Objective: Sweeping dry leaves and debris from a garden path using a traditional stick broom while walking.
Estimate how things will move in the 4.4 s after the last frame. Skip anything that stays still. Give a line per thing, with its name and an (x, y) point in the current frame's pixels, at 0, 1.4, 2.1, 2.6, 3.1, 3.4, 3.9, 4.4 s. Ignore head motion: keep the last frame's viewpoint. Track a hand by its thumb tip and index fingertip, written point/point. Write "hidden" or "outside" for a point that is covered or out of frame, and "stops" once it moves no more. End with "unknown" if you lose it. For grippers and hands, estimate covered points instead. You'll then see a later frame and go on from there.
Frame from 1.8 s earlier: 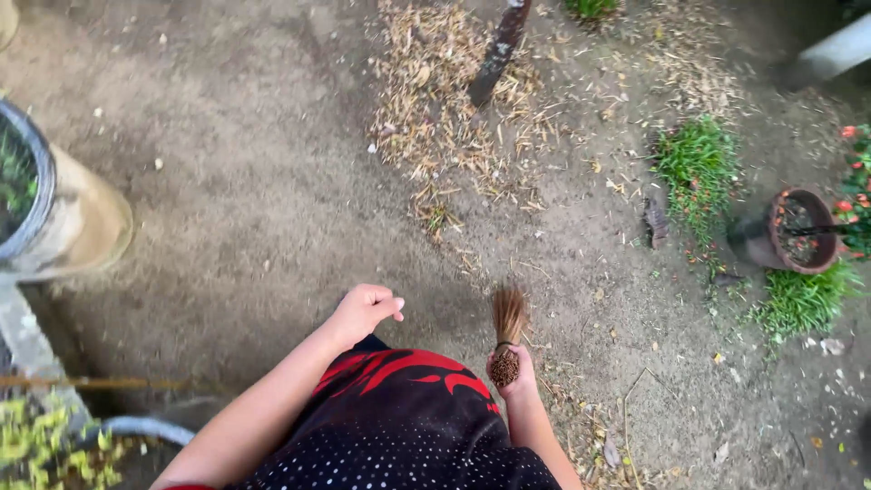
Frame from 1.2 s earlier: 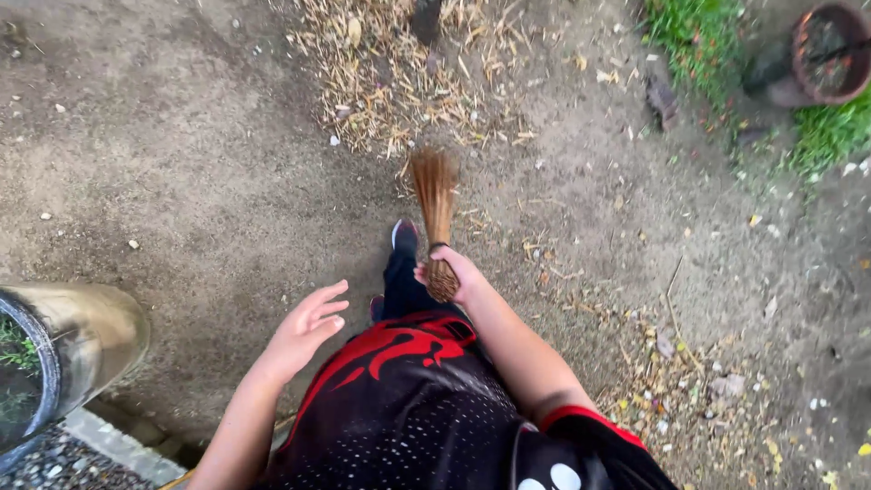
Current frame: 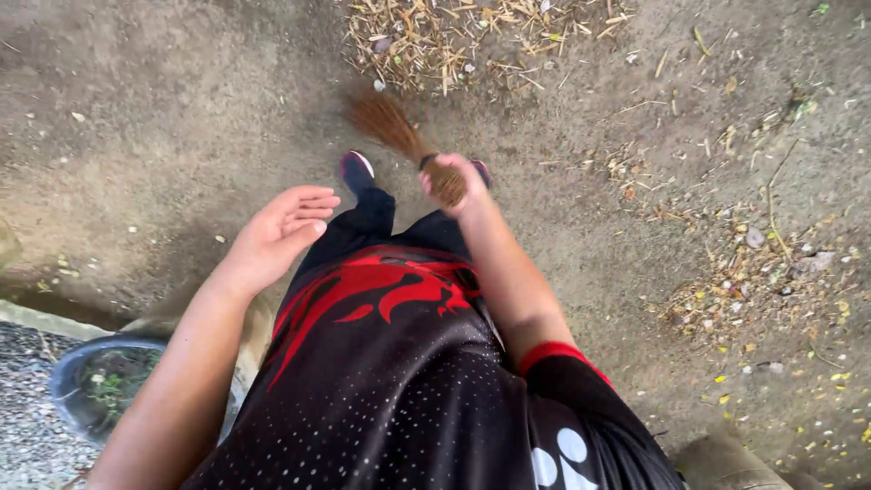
brown stick broom: (406, 140) outside outside outside outside outside (630, 73) (581, 103)
pile of dry leaves: (456, 38) outside outside outside outside outside (719, 34) outside
left hand: (322, 228)/(331, 193) (231, 84)/(242, 53) (201, 28)/outside (219, 26)/(236, 3) (237, 43)/(251, 23) (277, 37)/(293, 4) (277, 39)/(293, 6) (274, 3)/outside
right hand: (436, 158)/(432, 169) (400, 2)/(392, 21) outside outside outside (517, 12)/(502, 21) (563, 93)/(559, 102) (596, 134)/(587, 142)

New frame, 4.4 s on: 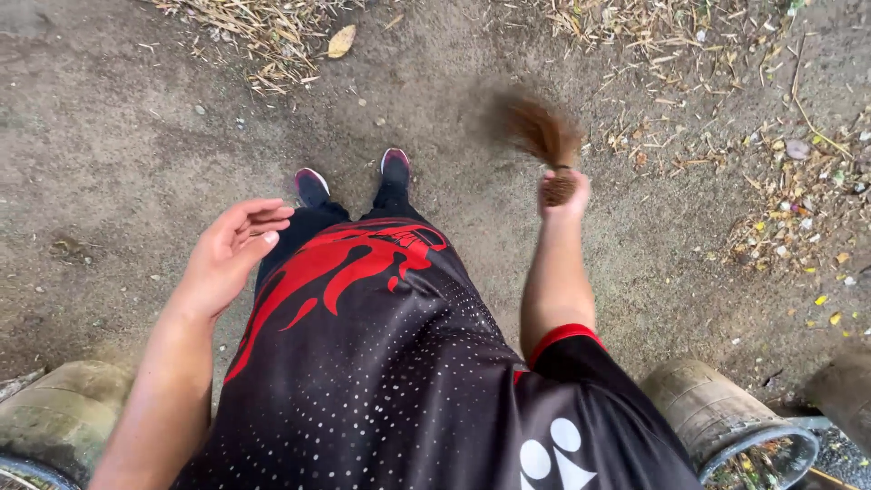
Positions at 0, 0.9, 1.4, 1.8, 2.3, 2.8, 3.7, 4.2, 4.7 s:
brown stick broom: (547, 144) (466, 194) (394, 209) (278, 158) outside outside outside outside (65, 93)
pile of dry leaves: (633, 27) (633, 27) (633, 27) (633, 27) outside outside outside outside outside
left hand: (276, 238)/(278, 204) (145, 216)/(130, 246) outside outside outside outside outside outside outside
right hand: (571, 167)/(566, 175) (456, 207)/(462, 213) (383, 243)/(402, 240) (279, 124)/(274, 133) outside outside (194, 70)/(235, 29) (173, 43)/(207, 19) (69, 94)/(107, 115)

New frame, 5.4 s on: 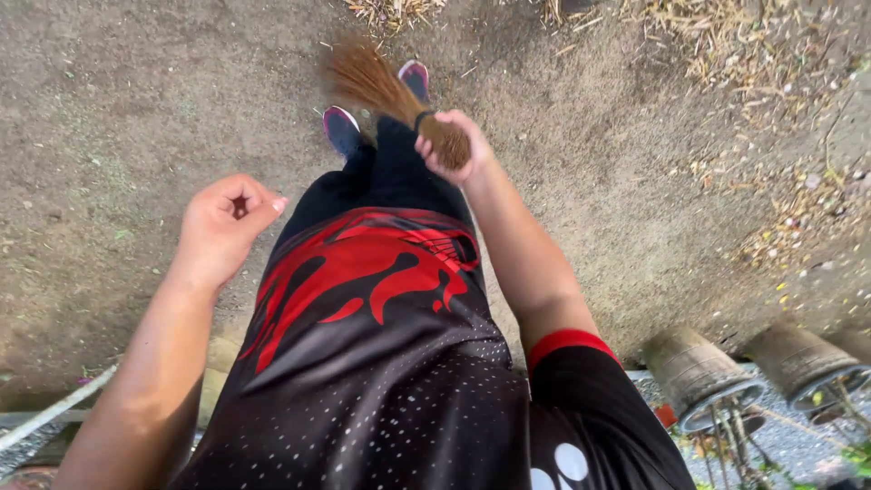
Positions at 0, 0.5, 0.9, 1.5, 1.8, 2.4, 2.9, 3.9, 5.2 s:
brown stick broom: (395, 98) outside outside outside outside outside outside outside outside
pile of dry leaves: (728, 38) outside outside outside outside outside outside stops
left hand: (279, 206)/(253, 218) (283, 195)/(262, 217) (291, 143)/(263, 168) outside outside outside outside unknown
right hand: (439, 114)/(426, 130) (493, 57)/(503, 42) outside outside outside outside outside outside outside

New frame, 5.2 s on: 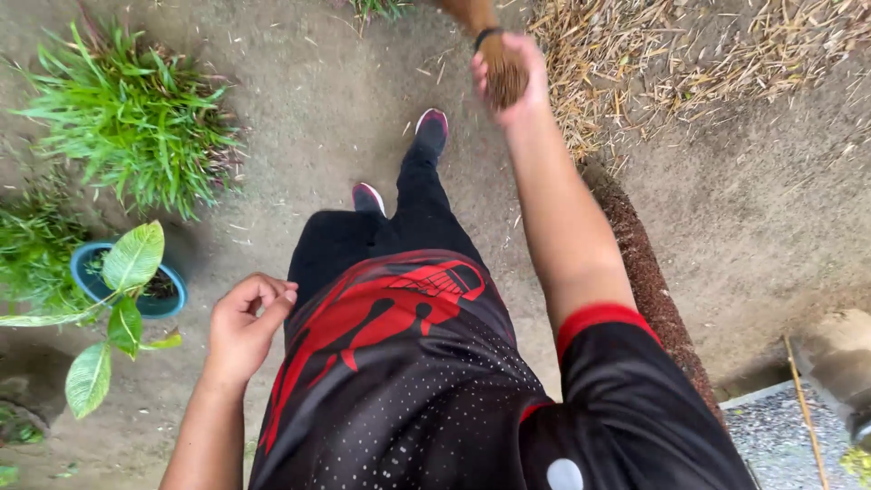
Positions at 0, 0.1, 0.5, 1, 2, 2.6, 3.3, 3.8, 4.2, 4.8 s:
brown stick broom: (483, 27) (503, 41) outside (457, 36) (573, 170) (556, 241) (580, 293) (561, 303) (585, 239) (588, 292)
pile of dry leaves: (626, 57) (626, 57) (626, 57) (626, 57) (659, 169) (663, 208) (663, 221) (692, 232) (665, 227) (636, 199)
left hand: (289, 294)/(266, 315) (266, 291)/(244, 315) (248, 231)/(215, 244) (209, 65)/(190, 61) (350, 105)/(339, 102) (439, 165)/(431, 162) (459, 183)/(454, 181) (487, 195)/(484, 192) (506, 197)/(503, 191) (504, 209)/(499, 205)
right hand: (501, 37)/(484, 46) (507, 19)/(500, 24) (464, 2)/(451, 15) (456, 103)/(458, 99) (512, 224)/(552, 212) (530, 256)/(530, 251) (542, 316)/(545, 312) (519, 345)/(527, 339) (538, 290)/(560, 274) (553, 314)/(556, 308)

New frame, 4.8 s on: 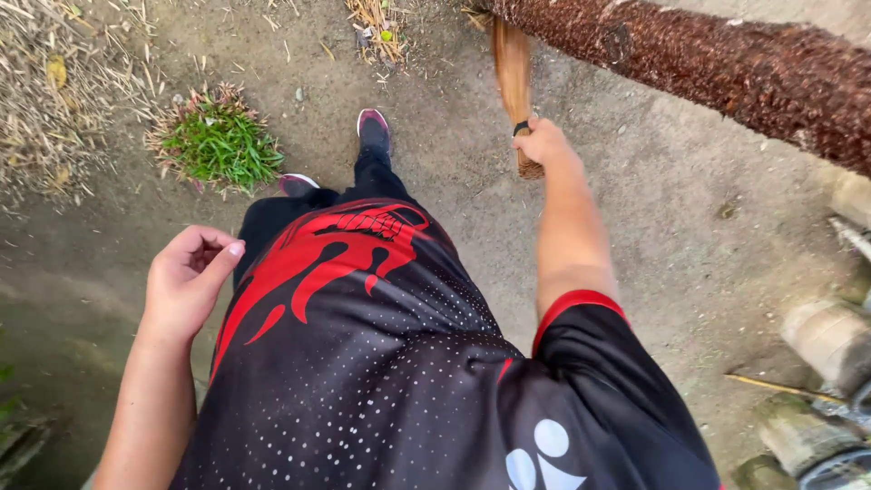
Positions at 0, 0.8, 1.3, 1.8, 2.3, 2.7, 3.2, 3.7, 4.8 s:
brown stick broom: (516, 88) (445, 87) (534, 76) (403, 99) (378, 37) outside outside outside outside
pile of dry leaves: (384, 27) (379, 17) (368, 30) (368, 30) outside outside outside outside outside
left hand: (237, 247)/(234, 249) (224, 224)/(218, 225) (215, 248)/(213, 248) (213, 236)/(211, 237) (171, 143)/(168, 136) (51, 27)/(45, 22) outside outside outside
right hand: (515, 145)/(525, 130) (489, 179)/(497, 147) (547, 97)/(542, 94) (414, 91)/(405, 105) (410, 134)/(428, 96) outside (263, 33)/(301, 23) outside outside

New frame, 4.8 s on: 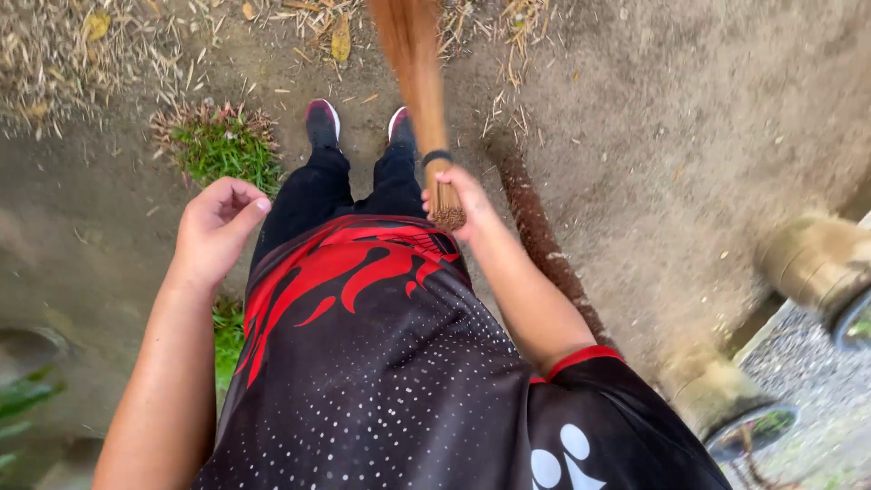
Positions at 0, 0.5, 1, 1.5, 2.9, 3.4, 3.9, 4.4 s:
brown stick broom: (423, 102) (427, 66) (385, 20) (446, 131) (500, 61) (634, 101) (593, 87) (500, 197)
pile of dry leaves: (408, 24) outside outside outside hidden hidden hidden hidden
left hand: (264, 203)/(263, 199) (266, 258)/(265, 255) (252, 249)/(250, 249) (253, 39)/(250, 33) outside outside outside outside
right hand: (436, 175)/(436, 175) (423, 119)/(432, 116) (403, 32)/(400, 44) (457, 235)/(471, 212) (511, 72)/(518, 81) (636, 134)/(648, 148) (597, 105)/(588, 101) (499, 221)/(496, 232)

